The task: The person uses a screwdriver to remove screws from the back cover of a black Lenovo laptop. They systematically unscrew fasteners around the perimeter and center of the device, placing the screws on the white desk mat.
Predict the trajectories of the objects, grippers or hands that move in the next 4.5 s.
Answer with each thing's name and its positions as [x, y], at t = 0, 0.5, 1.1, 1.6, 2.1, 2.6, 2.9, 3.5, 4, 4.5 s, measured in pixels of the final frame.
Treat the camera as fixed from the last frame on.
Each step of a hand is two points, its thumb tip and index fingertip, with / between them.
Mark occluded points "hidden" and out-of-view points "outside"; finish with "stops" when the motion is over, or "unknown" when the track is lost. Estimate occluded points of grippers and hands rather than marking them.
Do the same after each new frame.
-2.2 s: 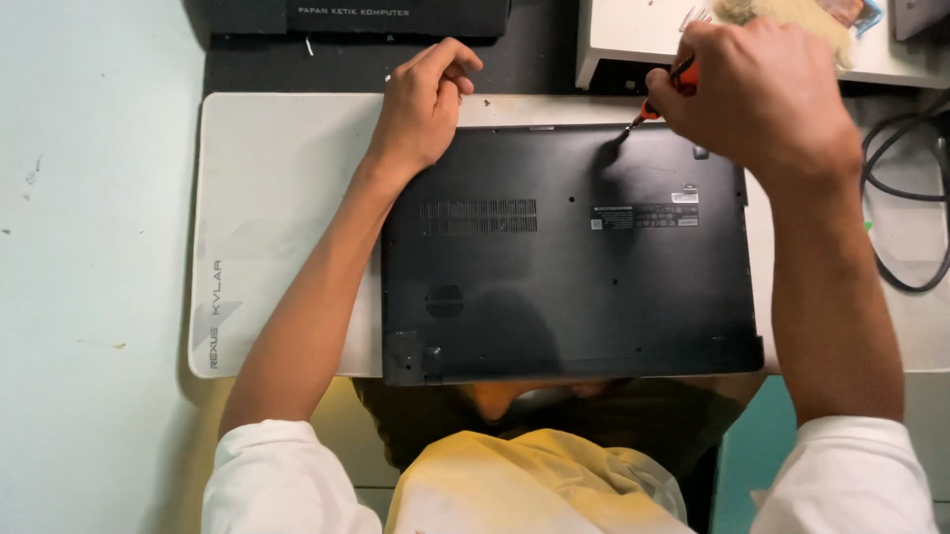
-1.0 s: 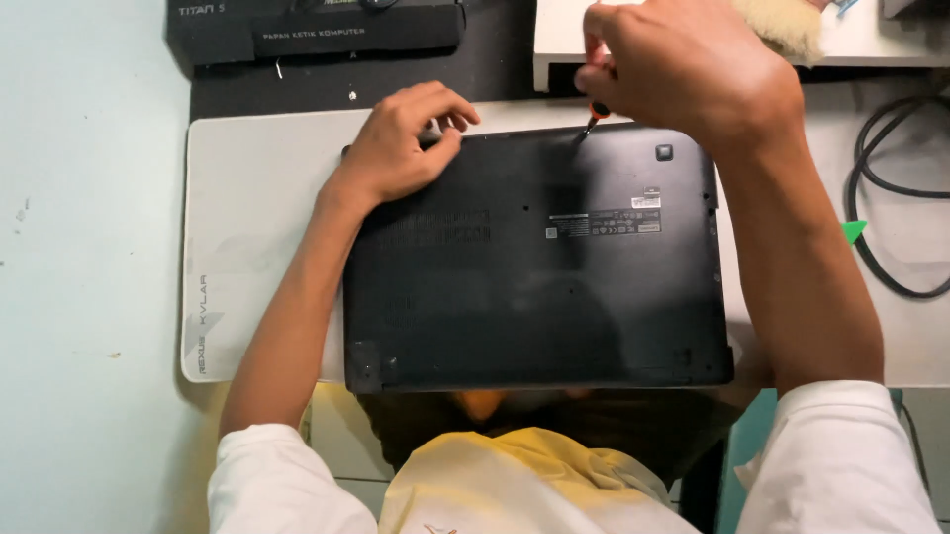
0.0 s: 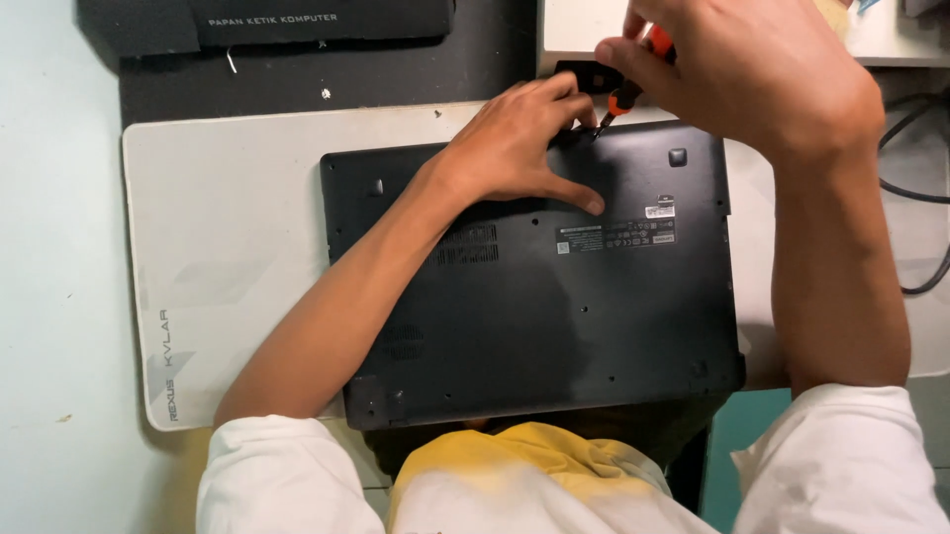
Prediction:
left hand: [601, 213]/[589, 132] [595, 212]/[590, 133] [608, 199]/[600, 113] [600, 184]/[599, 129] stops
right hand: [616, 50]/[658, 43] [596, 116]/[624, 61] [582, 99]/[633, 21] [613, 84]/[627, 55] [580, 96]/[627, 48] [620, 90]/[626, 55] [630, 74]/[628, 60] [610, 86]/[630, 55] [617, 85]/[643, 48] [592, 105]/[630, 57]

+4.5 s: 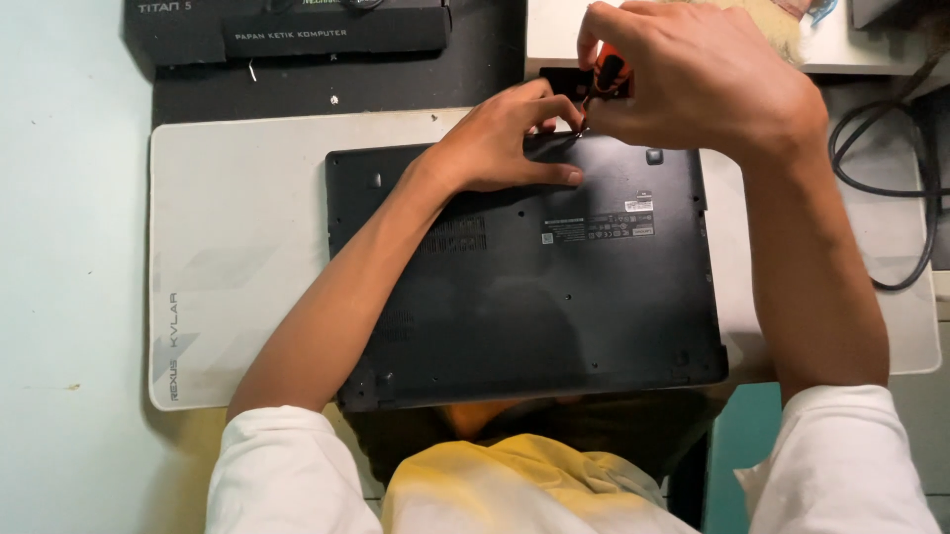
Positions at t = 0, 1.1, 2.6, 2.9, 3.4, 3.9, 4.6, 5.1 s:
orange and black screwdriver: [606, 77] [717, 41] [696, 56] [702, 52] [687, 64] [673, 80] [662, 110] [723, 76]
left hand: [580, 180]/[581, 129] [476, 79]/[460, 83] [528, 190]/[519, 156] stops
right hand: [570, 104]/[604, 62] [679, 53]/[698, 20] [684, 57]/[706, 63] [695, 65]/[701, 86] [676, 90]/[696, 75] [669, 103]/[662, 80] [670, 101]/[709, 104] [698, 98]/[723, 95]

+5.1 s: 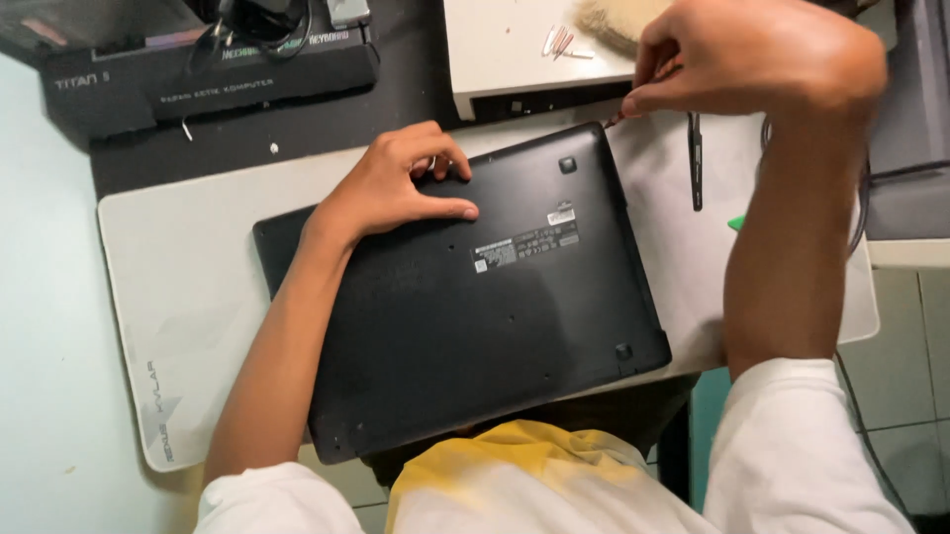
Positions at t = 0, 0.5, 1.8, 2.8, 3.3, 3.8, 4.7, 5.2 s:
orange and black screwdriver: [653, 86] [758, 69] [613, 122] [612, 124] [615, 119] [631, 106] [630, 97] [617, 98]
left hand: [475, 215]/[465, 184] [473, 217]/[466, 183] [471, 217]/[465, 185] [469, 206]/[460, 190] [467, 193]/[460, 185] [471, 206]/[463, 183] [605, 162]/[597, 129] [602, 171]/[597, 125]
right hand: [630, 111]/[656, 102] [724, 74]/[737, 62] [621, 125]/[631, 126] [590, 122]/[633, 132] [613, 94]/[657, 80] [607, 84]/[605, 66] [581, 96]/[636, 72] [618, 109]/[603, 67]

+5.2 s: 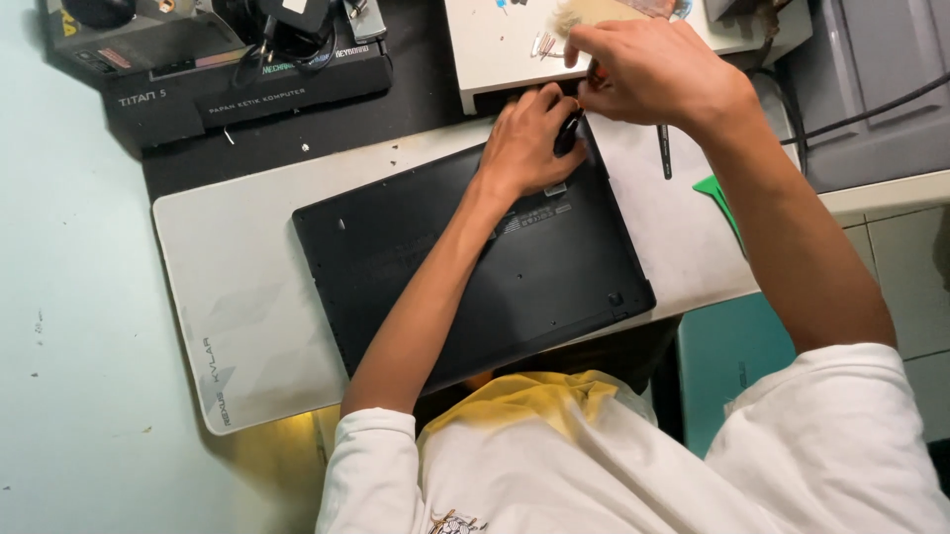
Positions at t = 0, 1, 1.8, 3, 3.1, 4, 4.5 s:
orange and black screwdriver: [591, 80] [597, 70] [603, 73] [638, 64] [653, 64] [656, 127] [655, 129]
left hand: [582, 145]/[576, 106] [580, 143]/[576, 97] [582, 141]/[576, 112] [579, 115]/[578, 111] [571, 117]/[568, 115] [399, 167]/[398, 146] [378, 169]/[379, 157]
right hand: [592, 89]/[577, 56] [572, 90]/[594, 49] [591, 86]/[600, 52] [635, 66]/[643, 46] [649, 63]/[660, 39] [657, 127]/[667, 118] [657, 127]/[668, 117]

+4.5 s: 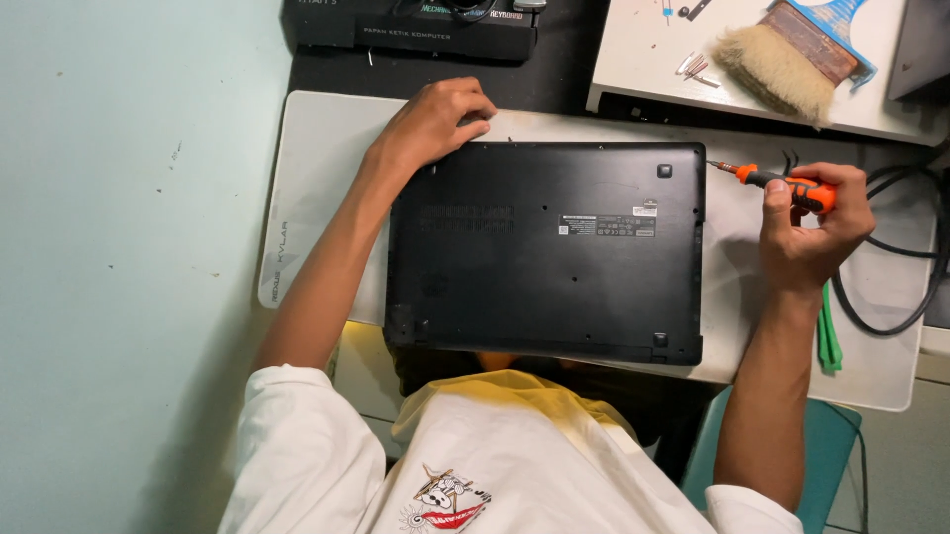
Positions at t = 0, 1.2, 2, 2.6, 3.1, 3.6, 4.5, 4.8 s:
orange and black screwdriver: [778, 184] [780, 183] [783, 184] [809, 191] [801, 187] [801, 187] [811, 186] [802, 201]
tiny black screw: [509, 139] [509, 139] [509, 139] [513, 142] [513, 138] [446, 87] stops
left hand: [485, 127]/[490, 117] [487, 116]/[495, 104] [485, 107]/[486, 109] [509, 137]/[519, 142] [512, 135]/[515, 137] [438, 83]/[440, 85] [526, 182]/[523, 143] [507, 163]/[520, 149]
right hand: [780, 182]/[797, 177] [781, 181]/[799, 177] [788, 183]/[804, 178] [816, 183]/[830, 184] [806, 183]/[821, 183] [807, 181]/[826, 182] [833, 175]/[832, 182] [830, 182]/[833, 189]

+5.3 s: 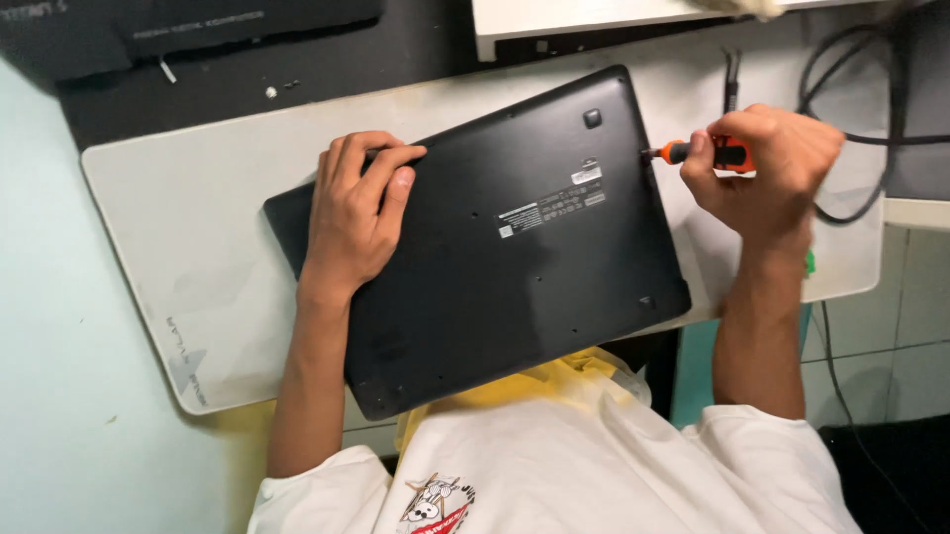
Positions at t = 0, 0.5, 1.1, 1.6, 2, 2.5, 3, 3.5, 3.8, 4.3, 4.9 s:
orange and black screwdriver: [707, 153] [699, 127] [533, 207] [490, 209] [477, 220] hidden hidden hidden [628, 120] [646, 194] [532, 205]
left hand: [402, 167]/[419, 151] [410, 179]/[418, 161] [387, 174]/[406, 163] [390, 172]/[404, 159] [385, 167]/[407, 158] [398, 152]/[417, 146] [409, 149]/[423, 148] [404, 152]/[420, 148] [395, 156]/[417, 154] [395, 153]/[417, 152] [406, 153]/[419, 155]
right hand: [705, 124]/[719, 130] [675, 124]/[728, 125] [519, 209]/[529, 192] [473, 210]/[508, 201] [476, 213]/[486, 209] [523, 198]/[514, 220] [523, 194]/[510, 215] [516, 221]/[488, 209] [600, 137]/[618, 92] [615, 198]/[624, 178] [509, 201]/[523, 197]

